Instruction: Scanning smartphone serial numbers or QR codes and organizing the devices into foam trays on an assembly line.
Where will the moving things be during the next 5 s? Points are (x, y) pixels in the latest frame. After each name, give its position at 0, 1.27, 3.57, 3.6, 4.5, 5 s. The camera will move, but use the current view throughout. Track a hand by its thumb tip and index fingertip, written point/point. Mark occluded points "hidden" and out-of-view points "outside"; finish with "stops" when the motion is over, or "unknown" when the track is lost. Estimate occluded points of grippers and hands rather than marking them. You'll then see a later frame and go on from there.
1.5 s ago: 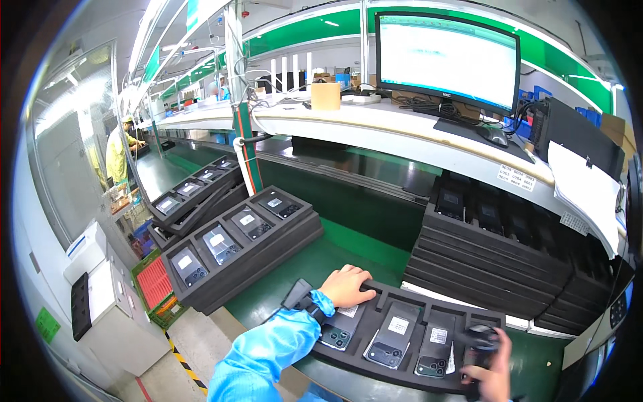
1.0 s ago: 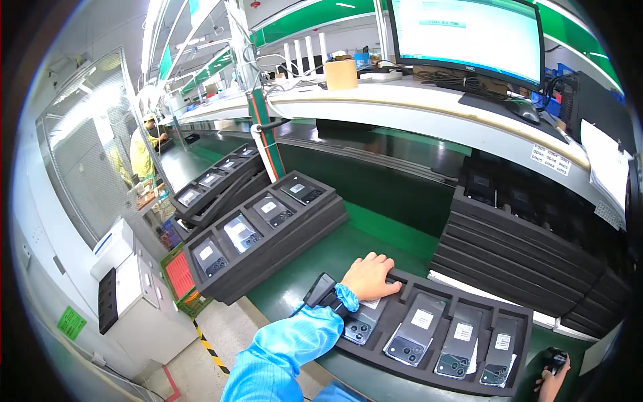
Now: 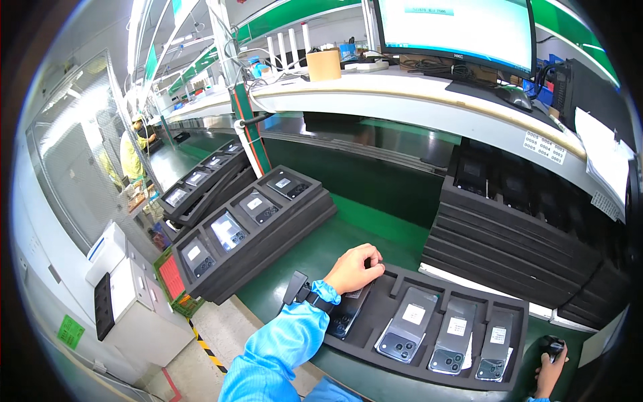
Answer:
blue smartphone with sticker: (347, 314) (347, 313) (346, 307) (345, 307) (470, 170) (470, 170)
left hand: (379, 268)/(369, 267) (379, 269)/(369, 268) (380, 257)/(379, 245) (380, 257)/(379, 245) (391, 268)/(380, 248) (291, 305)/(311, 286)
right hand: (547, 358)/(563, 341) (547, 353)/(561, 342) (366, 331)/(377, 326) (367, 328)/(378, 320) (435, 327)/(439, 310) (480, 387)/(514, 374)

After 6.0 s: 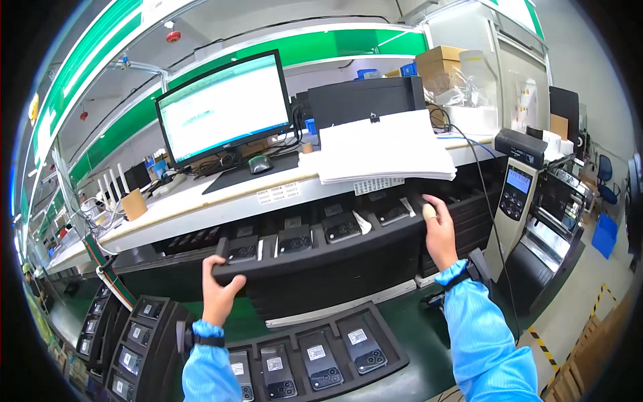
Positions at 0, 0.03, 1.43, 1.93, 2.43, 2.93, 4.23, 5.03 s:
black handheld barcode scanner: (436, 299) (436, 299) (386, 339) (426, 313) (418, 298) (421, 297) (416, 298) (404, 302)
black foam tray of phones: (321, 241) (323, 240) (317, 221) stops
blue smartphone with sticker: (363, 345) (363, 345) (363, 345) (363, 345) (369, 351) stops
left hand: (241, 282)/(223, 262) (245, 275)/(228, 257) (360, 327)/(366, 314) (377, 324)/(374, 315) (371, 311)/(364, 310) (371, 312)/(367, 312) (371, 313)/(368, 313) (368, 317)/(365, 317)
right hand: (426, 209)/(425, 198) (420, 206)/(421, 194) (390, 356)/(396, 319) (432, 321)/(435, 295) (425, 306)/(427, 282) (428, 304)/(430, 281) (425, 307)/(428, 283) (416, 309)/(422, 283)

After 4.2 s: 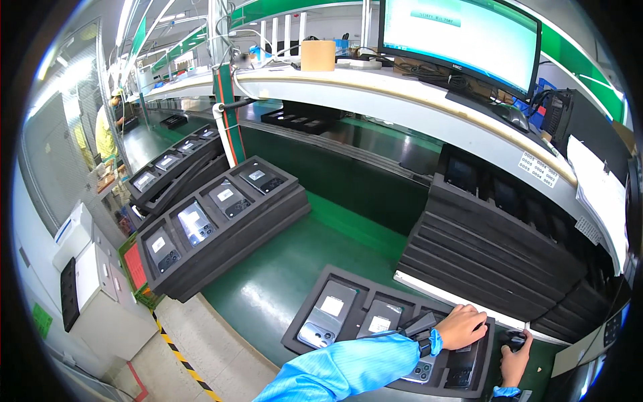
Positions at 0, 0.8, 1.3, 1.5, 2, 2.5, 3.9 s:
black handheld barcode scanner: (514, 341) (513, 340) (513, 350) (513, 350) (513, 350) (513, 350) (448, 357)
blue smartphone with sticker: (462, 365) (458, 364) (456, 363) (456, 361) (453, 361) (457, 362) (467, 353)
left hand: (483, 328)/(477, 325) (480, 331)/(475, 328) (477, 330)/(473, 327) (478, 328)/(472, 327) (475, 327)/(471, 325) (472, 338)/(476, 323) outside
right hand: (506, 351)/(523, 333) (505, 349)/(525, 331) (579, 357)/(584, 361) unknown

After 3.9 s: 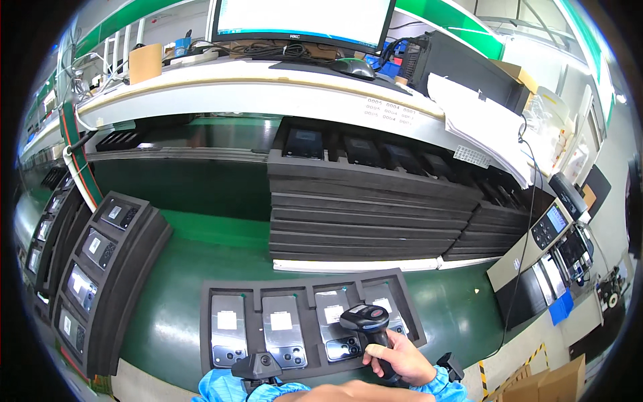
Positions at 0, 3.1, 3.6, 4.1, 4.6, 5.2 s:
black handheld barcode scanner: (368, 325) (442, 288) stops
right hand: (367, 349)/(367, 347) (437, 303)/(443, 298) (439, 301)/(446, 298) (438, 302)/(445, 297) (436, 300)/(442, 295) (439, 297)/(445, 290)

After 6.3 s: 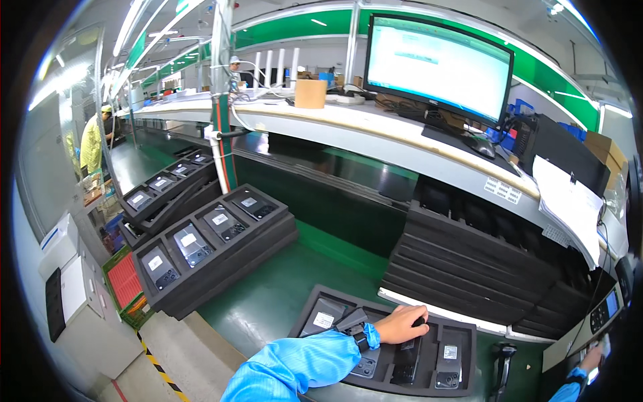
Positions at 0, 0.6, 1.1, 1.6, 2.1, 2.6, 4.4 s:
black handheld barcode scanner: (503, 359) (503, 359) (505, 357) (421, 347) (434, 353) (520, 358) (513, 356)
blue smartphone with sticker: (366, 362) (366, 362) (366, 362) (366, 362) (366, 362) (366, 362) (359, 350)
left hand: (426, 328)/(422, 320) (425, 331)/(423, 320) (420, 341)/(428, 322) (382, 317)/(381, 306) (388, 322)/(387, 306) (391, 328)/(387, 305) (379, 315)/(391, 301)
right hand: (592, 349)/(584, 356) (412, 384)/(408, 393) (499, 371)/(518, 358) (419, 359)/(409, 355) (421, 373)/(416, 375) (510, 367)/(515, 365) (508, 361)/(509, 365)

